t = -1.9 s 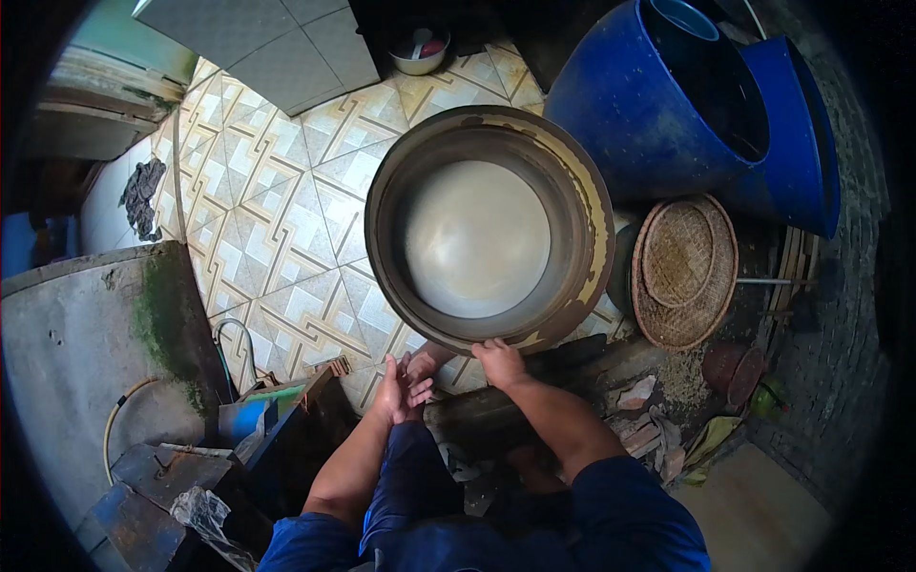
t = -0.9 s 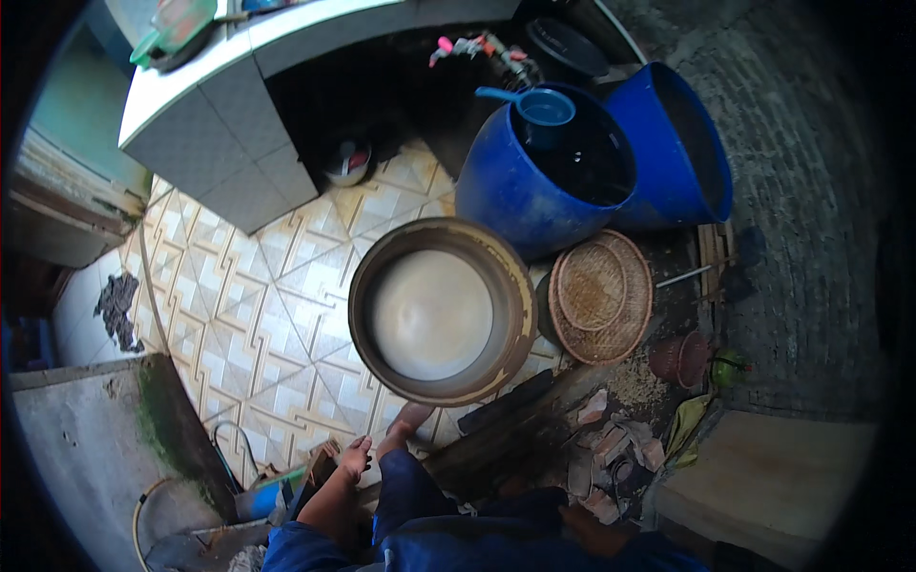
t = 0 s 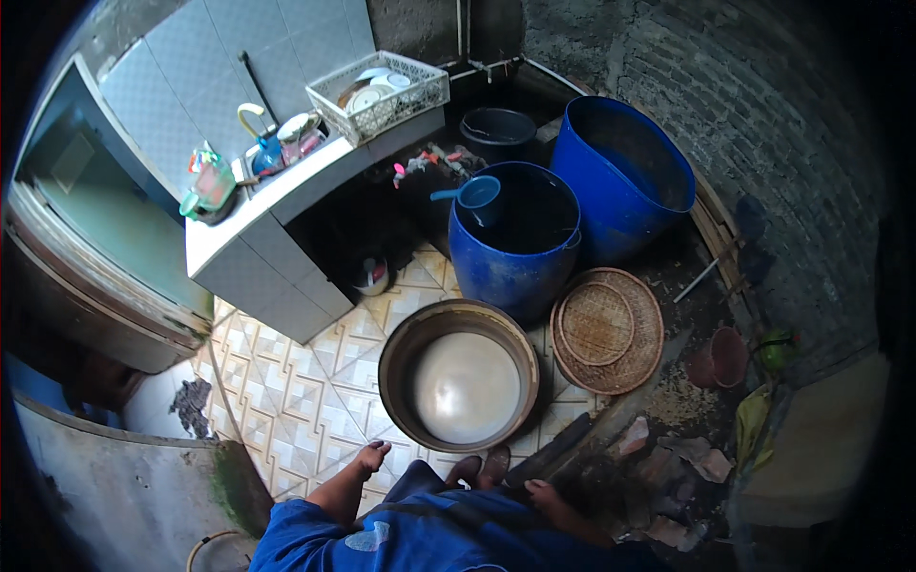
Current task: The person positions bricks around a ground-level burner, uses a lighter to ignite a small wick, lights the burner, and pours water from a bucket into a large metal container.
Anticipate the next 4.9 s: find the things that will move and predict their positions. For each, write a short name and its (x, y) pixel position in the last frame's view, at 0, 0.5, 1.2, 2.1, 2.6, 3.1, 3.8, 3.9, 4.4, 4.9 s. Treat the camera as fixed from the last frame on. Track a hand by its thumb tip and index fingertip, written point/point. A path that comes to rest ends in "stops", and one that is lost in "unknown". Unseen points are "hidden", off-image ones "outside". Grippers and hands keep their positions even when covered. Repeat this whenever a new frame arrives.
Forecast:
black plastic bucket with wire handle: (498, 132) (498, 132) (498, 132) (498, 132) (498, 132) (498, 132) (500, 123) (498, 112) (487, 112) (489, 121)
left hand: (389, 444)/(382, 444) (400, 408)/(396, 401) (293, 384)/(292, 391) (271, 226)/(269, 218) (287, 197)/(286, 182) (287, 192)/(275, 180) (287, 191)/(277, 183) (285, 193)/(277, 184) (280, 198)/(272, 188) (268, 208)/(258, 200)
right hand: (525, 479)/(524, 482) (532, 509)/(538, 508) (446, 445)/(448, 448) (392, 361)/(404, 366) (372, 204)/(377, 209) (471, 134)/(469, 148) (483, 145)/(489, 152) (487, 135)/(496, 144) (499, 118)/(502, 118) (483, 140)/(484, 136)

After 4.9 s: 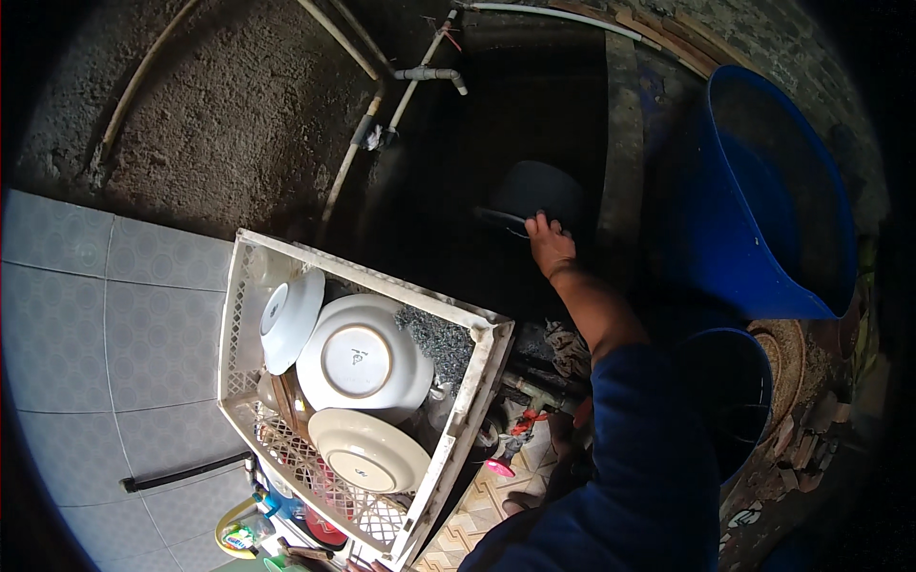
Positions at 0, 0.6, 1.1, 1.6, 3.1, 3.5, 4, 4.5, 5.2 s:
black plastic bucket with wire handle: (532, 199) (515, 226) (531, 219) (537, 232) outside outside outside outside outside
left hand: (370, 565)/(349, 560) (377, 562)/(349, 558) (379, 558)/(355, 551) (380, 561)/(357, 556) outside outside outside outside outside
right hand: (537, 234)/(533, 223) (541, 236)/(542, 230) (521, 191)/(525, 192) (561, 148)/(557, 160) outside outside outside outside outside

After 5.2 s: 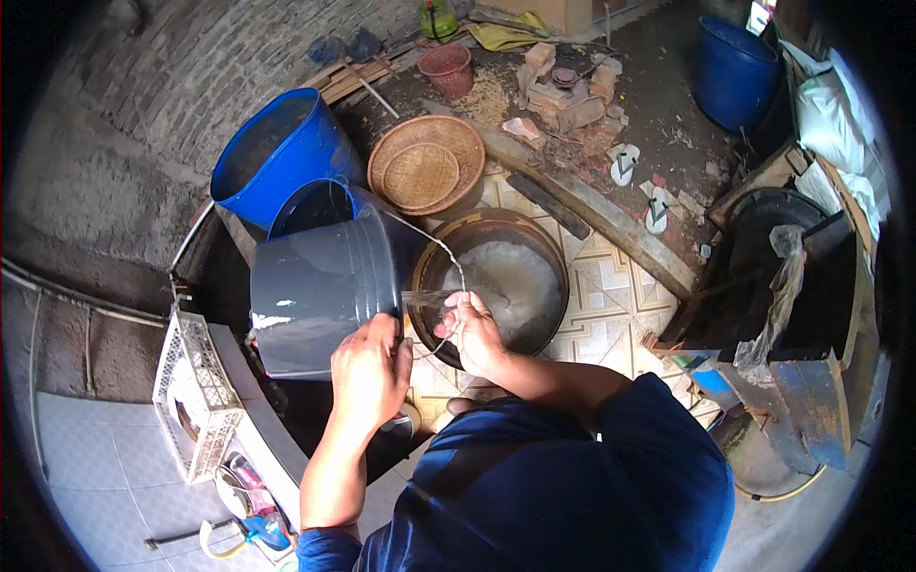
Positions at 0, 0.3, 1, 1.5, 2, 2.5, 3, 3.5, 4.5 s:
black plastic bucket with wire handle: (332, 293) (374, 305) (258, 249) (179, 214) (219, 260) (229, 275) (236, 261) stops
left hand: (403, 343)/(389, 342) (310, 327)/(304, 326) (314, 390)/(321, 388) (393, 411)/(395, 416) (418, 424)/(421, 428) (426, 413)/(430, 416) (424, 411)/(430, 414) (424, 423)/(426, 417) (483, 424)/(487, 424)
right hand: (464, 295)/(450, 302) (467, 259)/(464, 244) (355, 190)/(357, 167) (228, 179)/(228, 180) (244, 242)/(256, 231) (246, 250)/(266, 226) (277, 252)/(271, 227) (551, 383)/(569, 387) (585, 415)/(604, 407)

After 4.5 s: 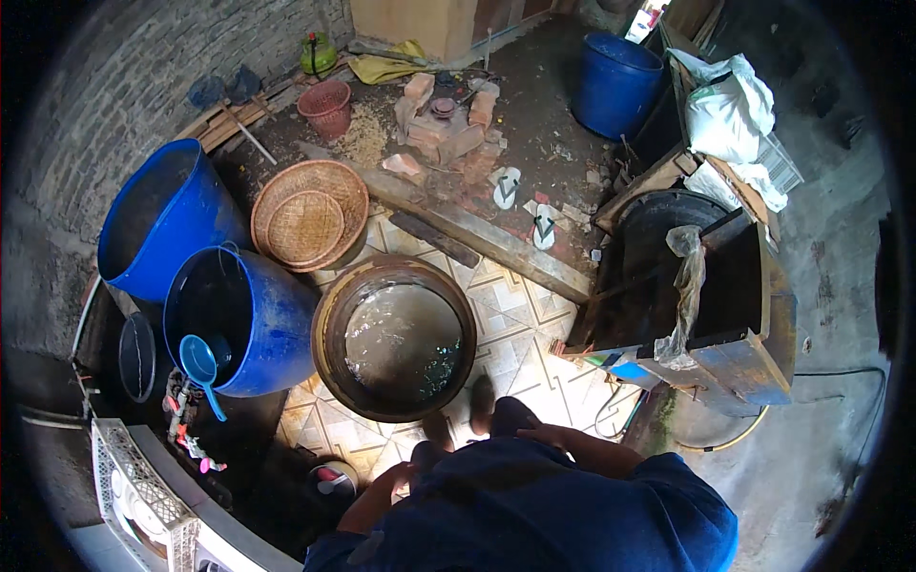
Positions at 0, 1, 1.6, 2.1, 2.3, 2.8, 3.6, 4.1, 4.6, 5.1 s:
left hand: (422, 469)/(425, 467) (447, 384)/(445, 386) (453, 250)/(455, 259) (451, 247)/(443, 258) (479, 199)/(468, 215) (504, 141)/(488, 154) (520, 103)/(510, 114) (525, 91)/(521, 104) (499, 113)/(499, 130) (468, 113)/(470, 120)
right hand: (517, 433)/(530, 418) (539, 308)/(540, 306) (574, 239)/(579, 241) (557, 168)/(565, 167) (555, 158)/(562, 163) (576, 166)/(579, 176) (560, 85)/(561, 90) (503, 90)/(503, 94) (460, 99)/(459, 105) (459, 108)/(459, 114)

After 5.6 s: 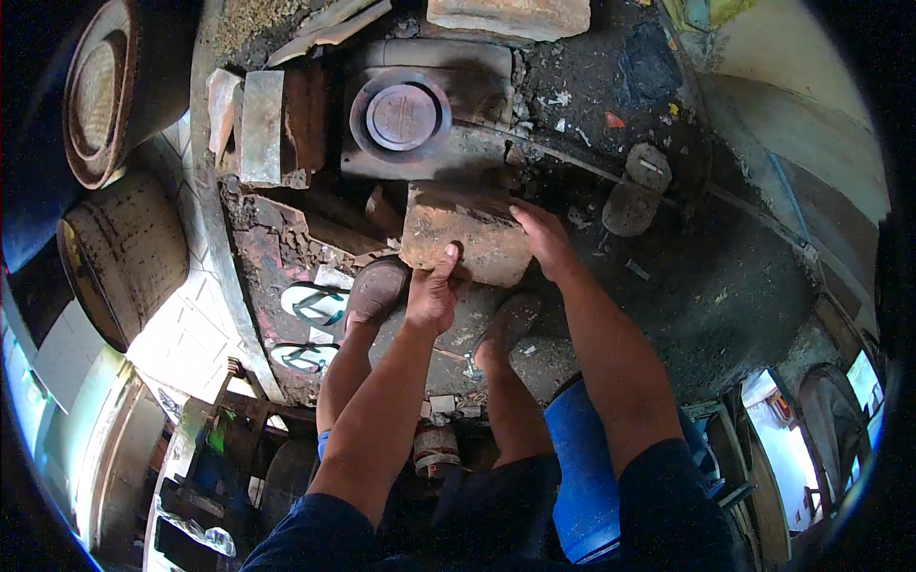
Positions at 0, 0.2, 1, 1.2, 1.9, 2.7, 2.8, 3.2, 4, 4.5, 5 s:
sooty orange brick: (467, 240) (469, 235) (466, 236) (473, 236) (465, 240) (472, 237) (472, 237) (470, 238) (400, 252) (343, 264) (343, 264)
left hand: (451, 248)/(452, 246) (450, 243)/(454, 244) (420, 251)/(418, 249) (416, 231)/(382, 212) (389, 190)/(406, 213) (409, 221)/(393, 209) (441, 268)/(420, 246) (518, 450)/(511, 418) (535, 424)/(528, 400) (497, 444)/(506, 393) (476, 447)/(487, 380)
right hand: (514, 209)/(507, 202) (513, 208)/(508, 199) (508, 198)/(505, 195) (517, 196)/(509, 195) (507, 202)/(501, 193) (551, 211)/(541, 206) (565, 219)/(561, 209) (546, 234)/(548, 225) (373, 213)/(390, 175) (223, 150)/(227, 142) (234, 125)/(235, 121)

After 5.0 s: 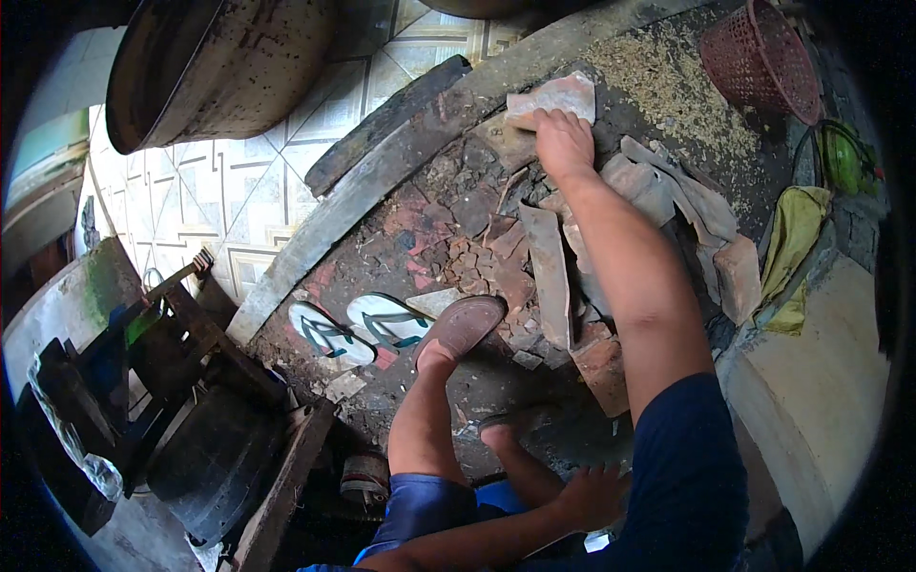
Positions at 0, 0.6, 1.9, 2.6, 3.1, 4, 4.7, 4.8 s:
broken orange and white roof tile piece: (552, 102) (643, 102) (620, 213) (633, 210) stops
left hand: (617, 509)/(623, 473) (614, 509)/(623, 476) (608, 511)/(616, 480) (593, 512)/(596, 488) (582, 508)/(587, 486) (566, 500)/(572, 474) (438, 508)/(460, 473) (428, 520)/(447, 484)
right hand: (546, 127)/(543, 120) (686, 74)/(656, 59) (583, 259)/(645, 199) (610, 259)/(645, 243) (632, 281)/(671, 259) (622, 403)/(627, 398) (517, 529)/(541, 509) (511, 532)/(535, 512)

